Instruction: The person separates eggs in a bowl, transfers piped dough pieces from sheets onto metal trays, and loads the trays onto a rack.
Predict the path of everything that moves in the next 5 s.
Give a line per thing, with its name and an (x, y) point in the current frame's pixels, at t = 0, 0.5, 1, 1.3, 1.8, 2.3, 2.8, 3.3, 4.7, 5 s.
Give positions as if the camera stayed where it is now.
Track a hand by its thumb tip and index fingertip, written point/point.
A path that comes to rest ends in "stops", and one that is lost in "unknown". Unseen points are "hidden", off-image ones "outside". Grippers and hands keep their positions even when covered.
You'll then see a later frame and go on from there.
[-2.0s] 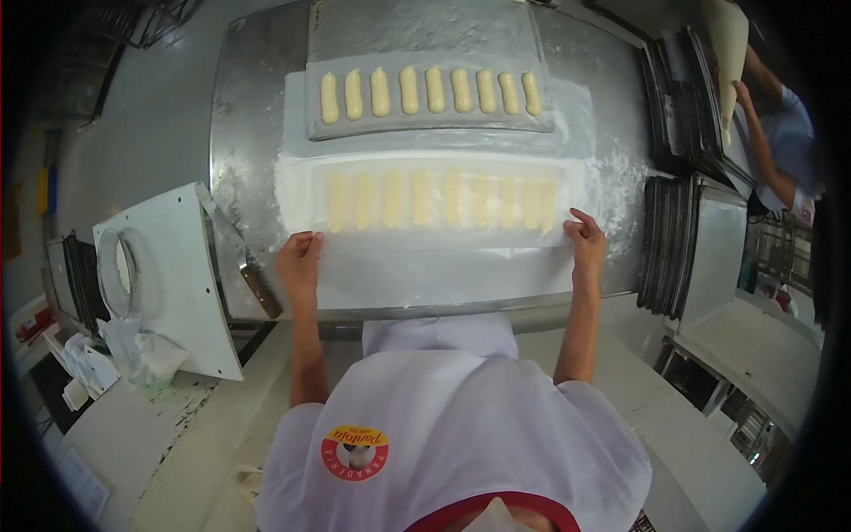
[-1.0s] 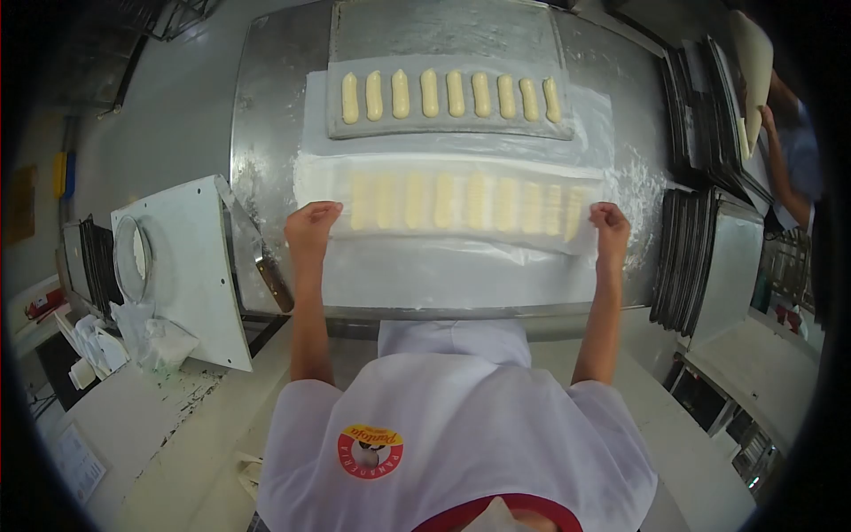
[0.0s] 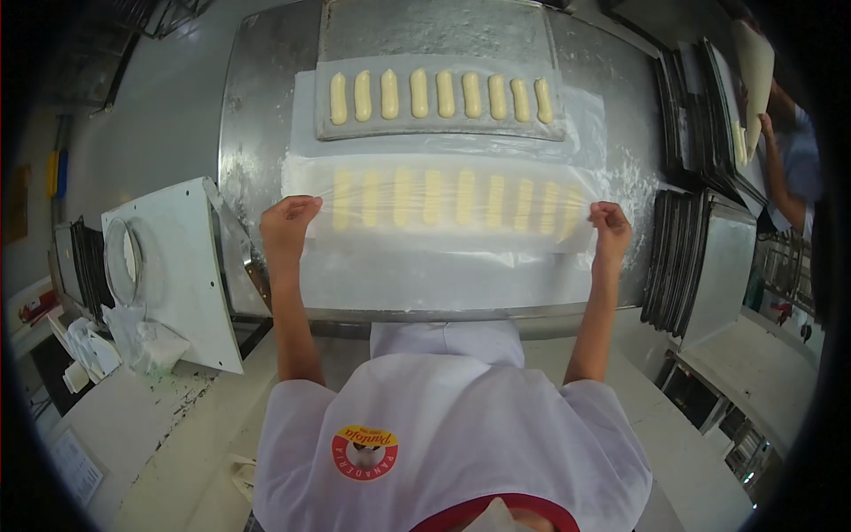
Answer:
paper sheet with piped dough: (452, 202) (449, 198) (447, 198) (449, 198) (450, 208) outside (445, 22) (438, 21) stops
paper sheet with piped dough: (441, 96) (441, 96) (441, 96) (441, 96) (441, 96) (441, 96) (441, 96) (445, 96) (440, 185) (436, 203)
left hand: (318, 201)/(312, 201) (327, 196)/(320, 196) (325, 193)/(316, 191) (325, 170)/(317, 165) (279, 201)/(272, 194) outside (312, 57)/(310, 54) (319, 73)/(317, 68) (277, 182)/(274, 178) (299, 230)/(295, 226)
right hand: (594, 205)/(593, 207) (580, 203)/(581, 204) (579, 197)/(579, 198) (579, 182)/(580, 182) (617, 205)/(623, 208) (603, 35)/(605, 35) (567, 65)/(564, 56) (557, 70)/(557, 64) (621, 196)/(625, 197) (572, 238)/(577, 239)

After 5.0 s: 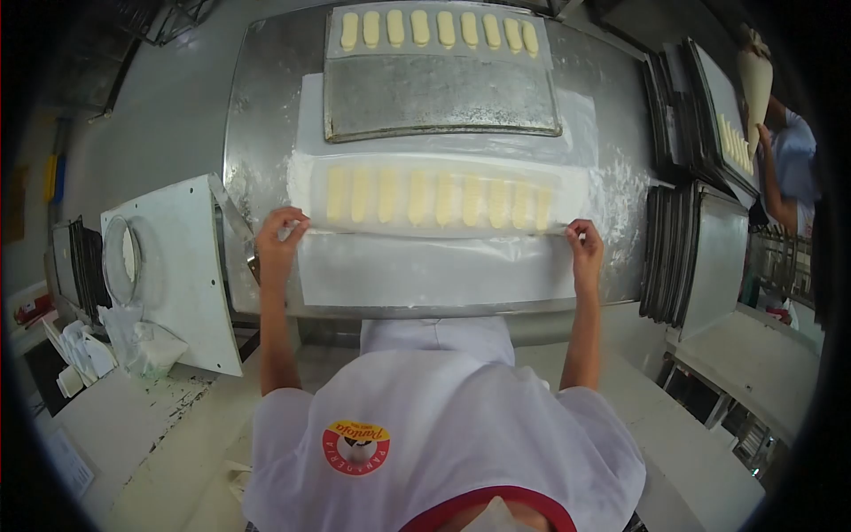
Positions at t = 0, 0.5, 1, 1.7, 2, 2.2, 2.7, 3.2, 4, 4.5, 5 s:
paper sheet with piped dough: (439, 198) (443, 200) (439, 200) (431, 200) (437, 200) (432, 199) (434, 200) (430, 198) (431, 207) (447, 84) (445, 100)
left hand: (305, 222)/(302, 218) (315, 222)/(314, 230) (317, 194)/(309, 196) (308, 198)/(300, 200) (298, 200)/(293, 201) (306, 198)/(300, 200) (295, 199)/(291, 199) (305, 194)/(298, 194) (297, 211)/(291, 208) (293, 86)/(285, 84) (329, 133)/(320, 123)
right hand: (570, 229)/(574, 230) (559, 229)/(566, 221) (563, 201)/(563, 201) (558, 200)/(561, 200) (574, 198)/(576, 199) (558, 198)/(559, 198) (571, 201)/(571, 200) (555, 199)/(556, 200) (568, 203)/(572, 203) (614, 105)/(617, 105) (564, 129)/(566, 114)

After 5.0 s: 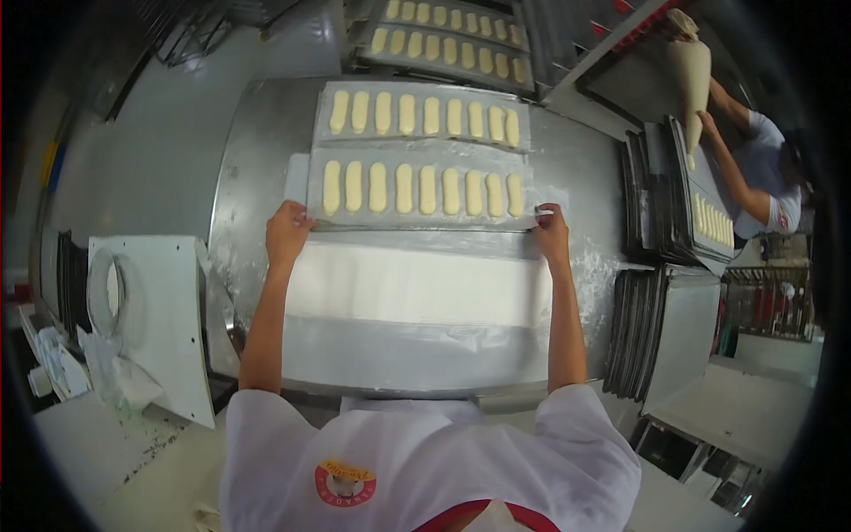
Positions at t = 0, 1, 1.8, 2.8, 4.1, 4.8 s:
paper sheet with piped dough: (423, 116) (462, 51) (487, 17) stops
paper sheet with piped dough: (424, 190) (450, 109) (462, 44) stops
metal baking tray: (423, 154) (457, 80) (467, 27) (468, 36) stops
left hand: (311, 220)/(303, 208) (336, 106)/(342, 100) (398, 52)/(396, 52) (540, 387)/(545, 378) (535, 382)/(539, 374) (521, 377)/(526, 366)
right hand: (535, 225)/(538, 209) (561, 163)/(558, 147) (581, 353)/(587, 344) (597, 360)/(607, 350) (590, 357)/(604, 348) (591, 355)/(602, 347)

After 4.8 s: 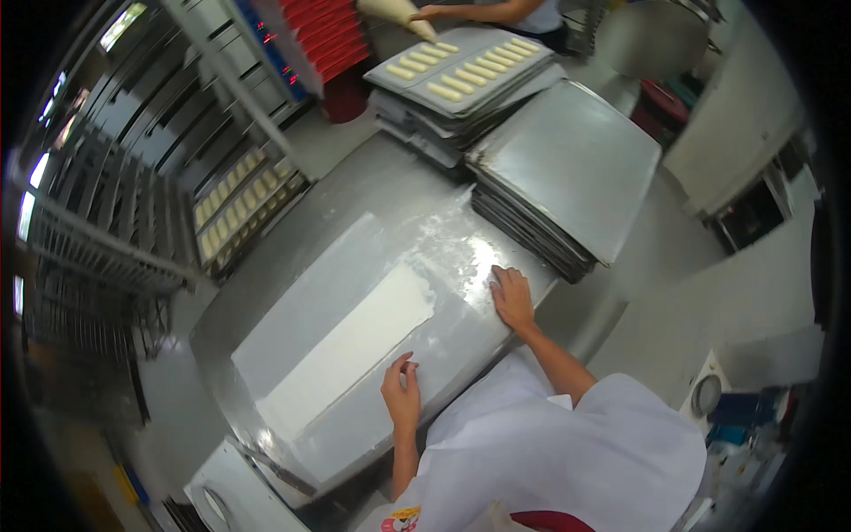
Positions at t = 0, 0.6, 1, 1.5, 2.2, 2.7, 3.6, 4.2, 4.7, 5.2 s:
left hand: (411, 367)/(409, 357) (356, 413)/(353, 407) (347, 433)/(335, 424) (310, 454)/(294, 458) (311, 454)/(296, 460) (320, 446)/(293, 458) (318, 448)/(298, 457) (328, 434)/(313, 439) (373, 334)/(357, 330) (427, 275)/(413, 266)
right hand: (494, 286)/(496, 269) (487, 286)/(488, 272) (485, 287)/(486, 273) (481, 290)/(483, 275) (478, 291)/(483, 277) (482, 290)/(485, 277) (489, 289)/(491, 276) (494, 286)/(495, 273) (497, 283)/(499, 264) (571, 237)/(560, 238)

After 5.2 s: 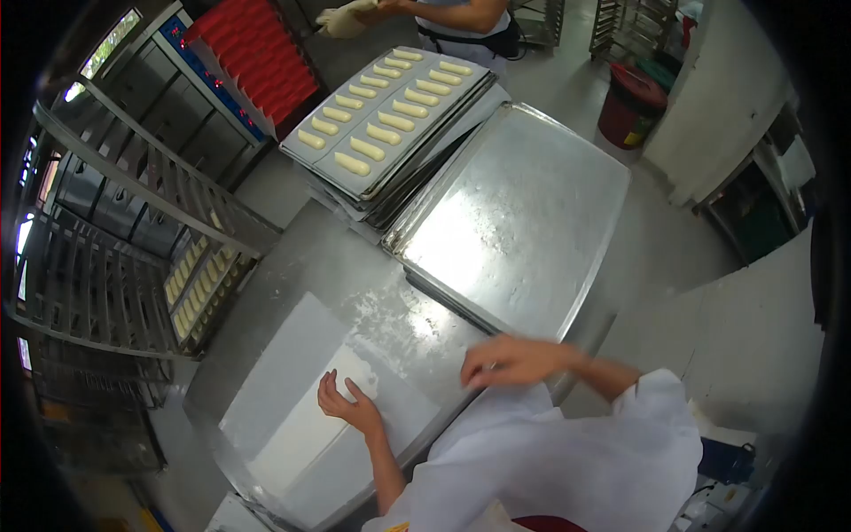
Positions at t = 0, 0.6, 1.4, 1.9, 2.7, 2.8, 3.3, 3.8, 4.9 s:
metal baking tray: (387, 112) (388, 117) (383, 109) (384, 104) (364, 96) (338, 111) (230, 347) (241, 370) (247, 371)
paper sheet with piped dough: (358, 96) (358, 99) (356, 93) (359, 93) (339, 77) (316, 92) (221, 306) (235, 343) (257, 334)
paper sheet with piped dough: (404, 117) (405, 123) (401, 111) (399, 106) (382, 105) (358, 127) (244, 382) (249, 393) (251, 393)
left hand: (348, 382)/(334, 375) (350, 237)/(344, 220) (330, 182)/(330, 187) (344, 161)/(349, 167) (297, 190)/(296, 181) (265, 236)/(265, 221) (212, 459)/(209, 441) (227, 447)/(228, 439) (197, 380)/(196, 382)
right hand: (473, 370)/(464, 365) (477, 64)/(485, 64) (474, 44)/(478, 51) (478, 44)/(480, 51) (446, 123)/(443, 117) (451, 104)/(443, 101) (272, 261)/(299, 256) (256, 322)/(275, 313) (250, 290)/(248, 286)

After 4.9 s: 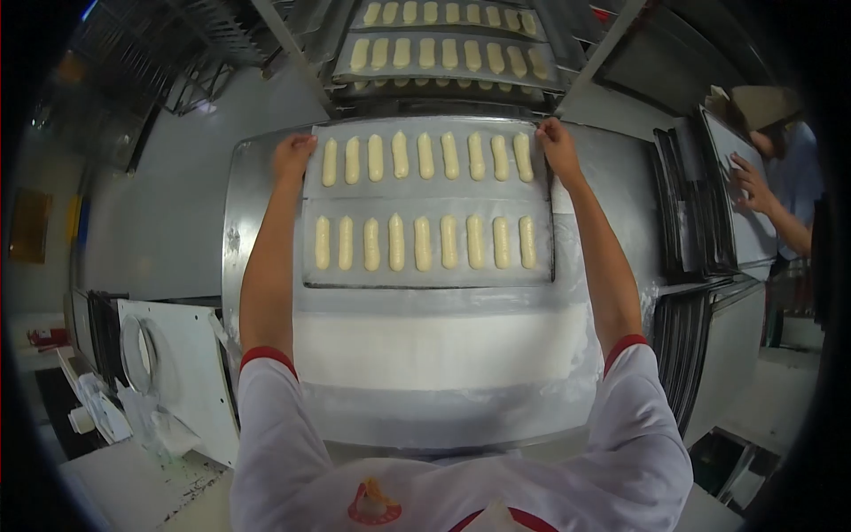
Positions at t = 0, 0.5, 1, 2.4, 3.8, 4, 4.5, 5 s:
paper sheet with piped dough: (425, 156) (424, 157) (420, 299) (418, 366) (411, 370) (412, 378) (417, 363) (413, 373)
left hand: (316, 139)/(309, 138) (309, 144)/(302, 144) (263, 284)/(261, 279) (303, 382)/(299, 378) (301, 355)/(295, 355) (293, 362)/(286, 363) (302, 353)/(298, 354) (287, 360)/(282, 363)
right hand: (535, 135)/(538, 129) (541, 140)/(542, 139) (601, 275)/(600, 270) (547, 370)/(550, 364) (543, 351)/(547, 355) (551, 354)/(555, 362) (543, 346)/(547, 347) (554, 359)/(557, 362)

